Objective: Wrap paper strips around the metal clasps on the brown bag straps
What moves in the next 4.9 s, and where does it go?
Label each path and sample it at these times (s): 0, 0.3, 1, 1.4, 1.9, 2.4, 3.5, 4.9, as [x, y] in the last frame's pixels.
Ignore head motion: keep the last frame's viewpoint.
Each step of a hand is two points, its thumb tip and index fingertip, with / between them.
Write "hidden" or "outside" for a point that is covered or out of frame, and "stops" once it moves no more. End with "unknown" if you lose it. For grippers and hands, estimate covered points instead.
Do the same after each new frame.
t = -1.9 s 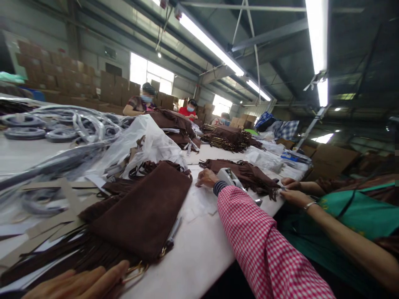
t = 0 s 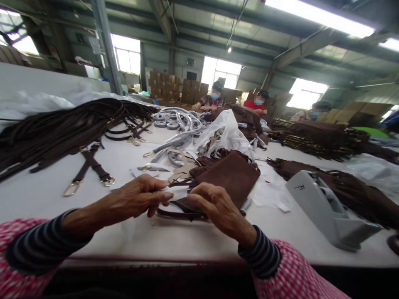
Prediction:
thin white paper strip: [175, 194] [155, 197] [148, 194] [153, 195] [155, 200] [161, 199] [168, 202] hidden
left hand: [173, 200]/[165, 210] [159, 198]/[151, 206] [156, 190]/[151, 203] [160, 195]/[156, 205] [162, 203]/[161, 211] [168, 203]/[168, 208] [174, 205]/[175, 211] unknown
right hand: [188, 198]/[190, 203] [177, 214]/[177, 212] [192, 202]/[190, 203] [190, 208]/[189, 209] [186, 213]/[192, 219] [189, 197]/[187, 203] [194, 204]/[195, 206] [209, 229]/[206, 228]

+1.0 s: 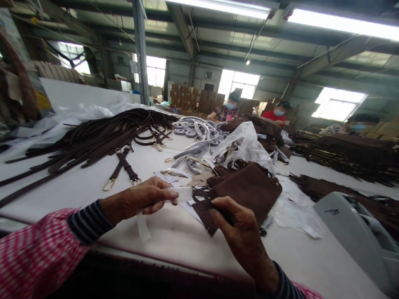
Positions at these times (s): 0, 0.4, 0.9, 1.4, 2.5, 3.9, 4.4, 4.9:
thin white paper strip: [171, 197] [176, 199] [178, 203] [184, 203] [190, 207] hidden [222, 229] [214, 219]
left hand: [179, 195]/[173, 206] [183, 200]/[178, 209] [185, 207]/[182, 215] [190, 208]/[189, 213] [196, 211]/[195, 217] unknown
right hand: [212, 210]/[209, 211] [210, 216]/[208, 217] [206, 221]/[212, 227] [210, 205]/[207, 211] [215, 212]/[215, 215] [227, 241]/[224, 239] [234, 239]/[226, 219] [237, 234]/[230, 217]

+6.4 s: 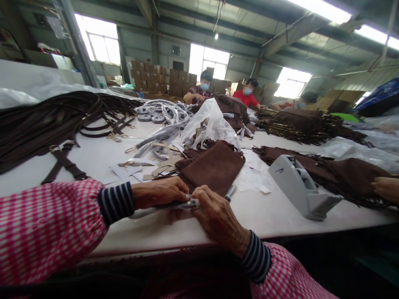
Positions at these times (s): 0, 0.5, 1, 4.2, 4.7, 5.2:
piece of clear tape: hidden hidden hidden hidden [350, 203] [326, 219]
left hand: [192, 201]/[181, 207] [187, 199]/[183, 207] [181, 203]/[183, 213] unknown
right hand: [195, 206]/[192, 202] [191, 206]/[194, 211] [193, 206]/[194, 210] [339, 186]/[332, 193] [351, 202]/[353, 209] [322, 217]/[328, 228]

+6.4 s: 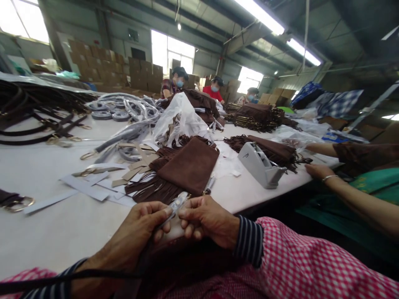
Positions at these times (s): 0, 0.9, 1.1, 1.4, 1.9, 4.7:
brown fringed bag with wrist strap: [189, 166] [188, 161] [187, 160] [188, 155] [187, 156] hidden
thin white paper strip: [176, 205] [171, 197] [174, 195] [172, 195] [169, 201] hidden
left hand: [178, 205]/[168, 225] [175, 202]/[171, 222] [177, 200]/[170, 215] [177, 203]/[174, 214] [172, 202]/[163, 216] unknown
right hand: [175, 211]/[182, 216] [174, 197]/[181, 200] [181, 198]/[185, 198] [172, 196]/[169, 194] [167, 196]/[170, 200] [265, 127]/[263, 131]

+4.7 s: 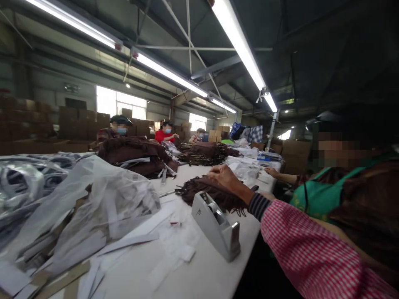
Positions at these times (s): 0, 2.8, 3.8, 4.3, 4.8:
brown fringed bag with wrist strap: [206, 188] [189, 147] hidden [25, 166] outside
right hand: [208, 177]/[207, 181] [196, 111]/[202, 121] [93, 49]/[126, 22] [80, 187]/[100, 187] [143, 246]/[145, 246]

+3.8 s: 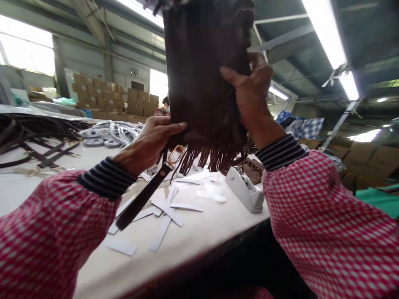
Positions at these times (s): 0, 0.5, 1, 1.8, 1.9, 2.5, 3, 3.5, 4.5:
brown fringed bag with wrist strap: [207, 75] [171, 122] [173, 188] [175, 192] [177, 194] [182, 198] [182, 198] [177, 200] [182, 193]
thin white paper strip: hidden hidden hidden [216, 187] [216, 189] [214, 181] [197, 226] [167, 237] [150, 243]
right hand: [219, 68]/[235, 50] [184, 137]/[187, 141] [198, 184]/[199, 184] [215, 196]/[214, 193] [214, 194]/[213, 195] [218, 180]/[217, 183] [196, 212]/[198, 216] [199, 212]/[186, 210] [183, 229]/[172, 232]

